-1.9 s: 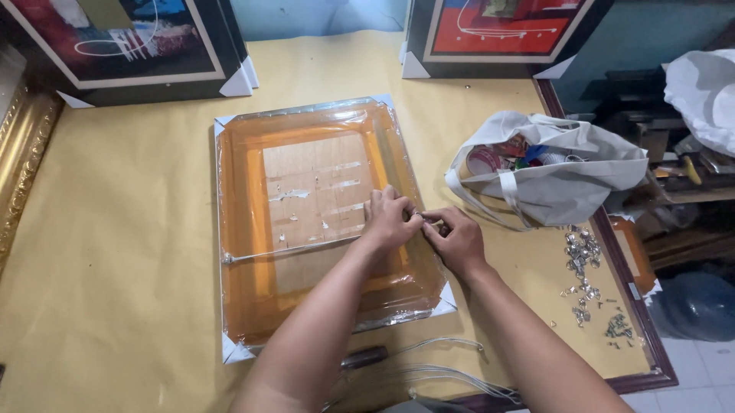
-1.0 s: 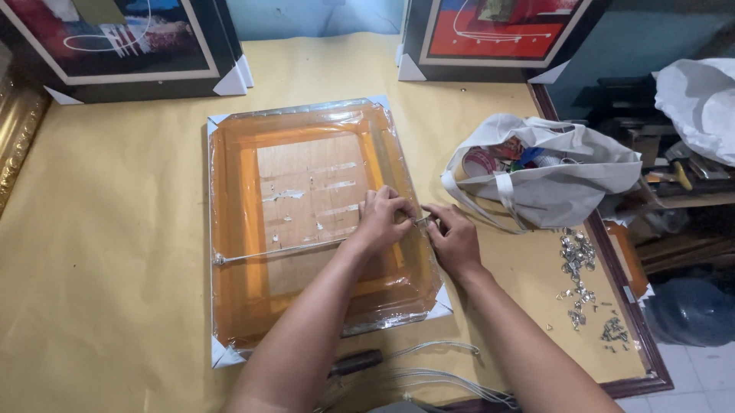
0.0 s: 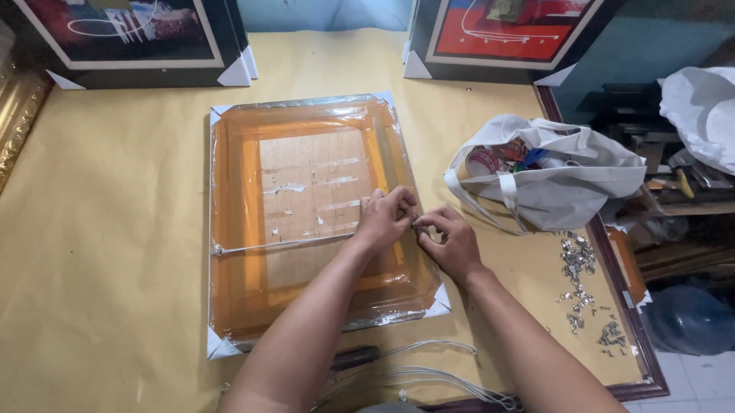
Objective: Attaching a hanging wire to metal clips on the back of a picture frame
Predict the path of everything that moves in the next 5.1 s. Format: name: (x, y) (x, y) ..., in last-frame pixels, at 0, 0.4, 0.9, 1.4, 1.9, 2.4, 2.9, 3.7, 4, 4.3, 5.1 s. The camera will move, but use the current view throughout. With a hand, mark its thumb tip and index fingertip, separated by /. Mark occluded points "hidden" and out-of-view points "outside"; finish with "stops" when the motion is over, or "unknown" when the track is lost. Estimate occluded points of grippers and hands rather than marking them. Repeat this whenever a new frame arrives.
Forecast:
right hand: (417, 232)/(416, 223) (418, 224)/(420, 218) (418, 224)/(419, 220) (418, 221)/(419, 215) (416, 219)/(421, 211) (419, 223)/(429, 216) stops

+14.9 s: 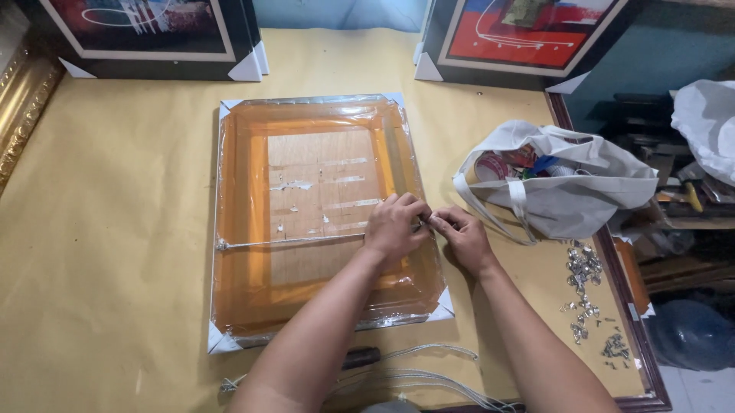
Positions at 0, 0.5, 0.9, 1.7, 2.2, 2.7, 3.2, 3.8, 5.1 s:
white hanging cord with knotted ends: (324, 237) (324, 237) (322, 237) (321, 238) (322, 238) (323, 237) (323, 235) (325, 236) (336, 228)
left hand: (427, 229)/(425, 221) (427, 223)/(424, 217) (420, 219)/(423, 215) (420, 219)/(420, 213) (421, 217)/(420, 213) (418, 206)/(416, 209) (425, 216)/(426, 210) (411, 229)/(409, 222) (429, 222)/(432, 217)
right hand: (428, 216)/(428, 217) (429, 228)/(430, 215) (423, 224)/(427, 221) (422, 232)/(424, 216) (422, 217)/(426, 213) (427, 230)/(429, 230) (420, 220)/(423, 205) (431, 219)/(430, 214) (444, 207)/(441, 209)

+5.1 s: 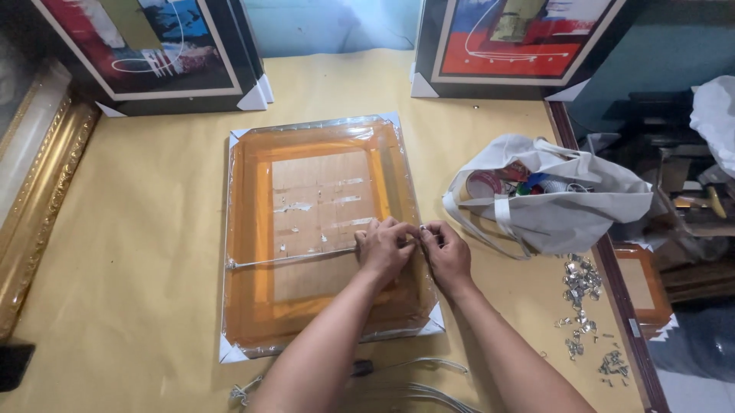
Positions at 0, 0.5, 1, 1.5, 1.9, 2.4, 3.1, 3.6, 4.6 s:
left hand: (414, 245)/(416, 239) (416, 250)/(418, 239) (418, 249)/(415, 240) (413, 252)/(417, 245) (416, 249)/(415, 243) (412, 241)/(410, 240) (388, 258)/(390, 256) (382, 262)/(388, 250) (396, 253)/(390, 242)
right hand: (427, 231)/(425, 232) (430, 229)/(426, 230) (421, 233)/(419, 234) (424, 233)/(422, 234) (422, 238)/(421, 237) (408, 241)/(413, 244) (408, 249)/(400, 243) (400, 251)/(394, 247) (406, 253)/(396, 247)

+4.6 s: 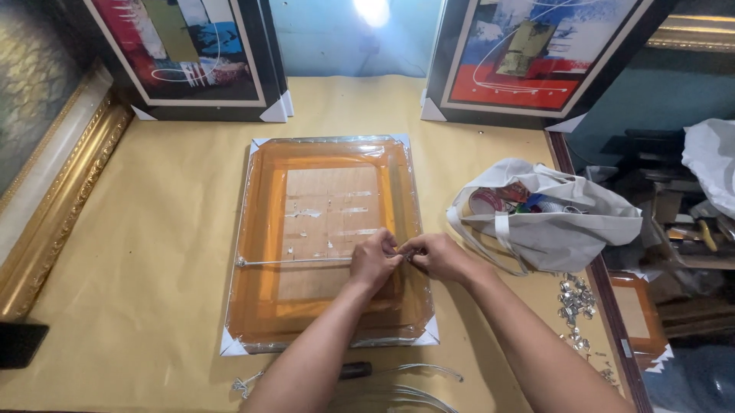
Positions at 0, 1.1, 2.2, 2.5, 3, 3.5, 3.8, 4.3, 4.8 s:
right hand: (409, 260)/(400, 254) (408, 255)/(414, 240) (412, 249)/(407, 249) stops

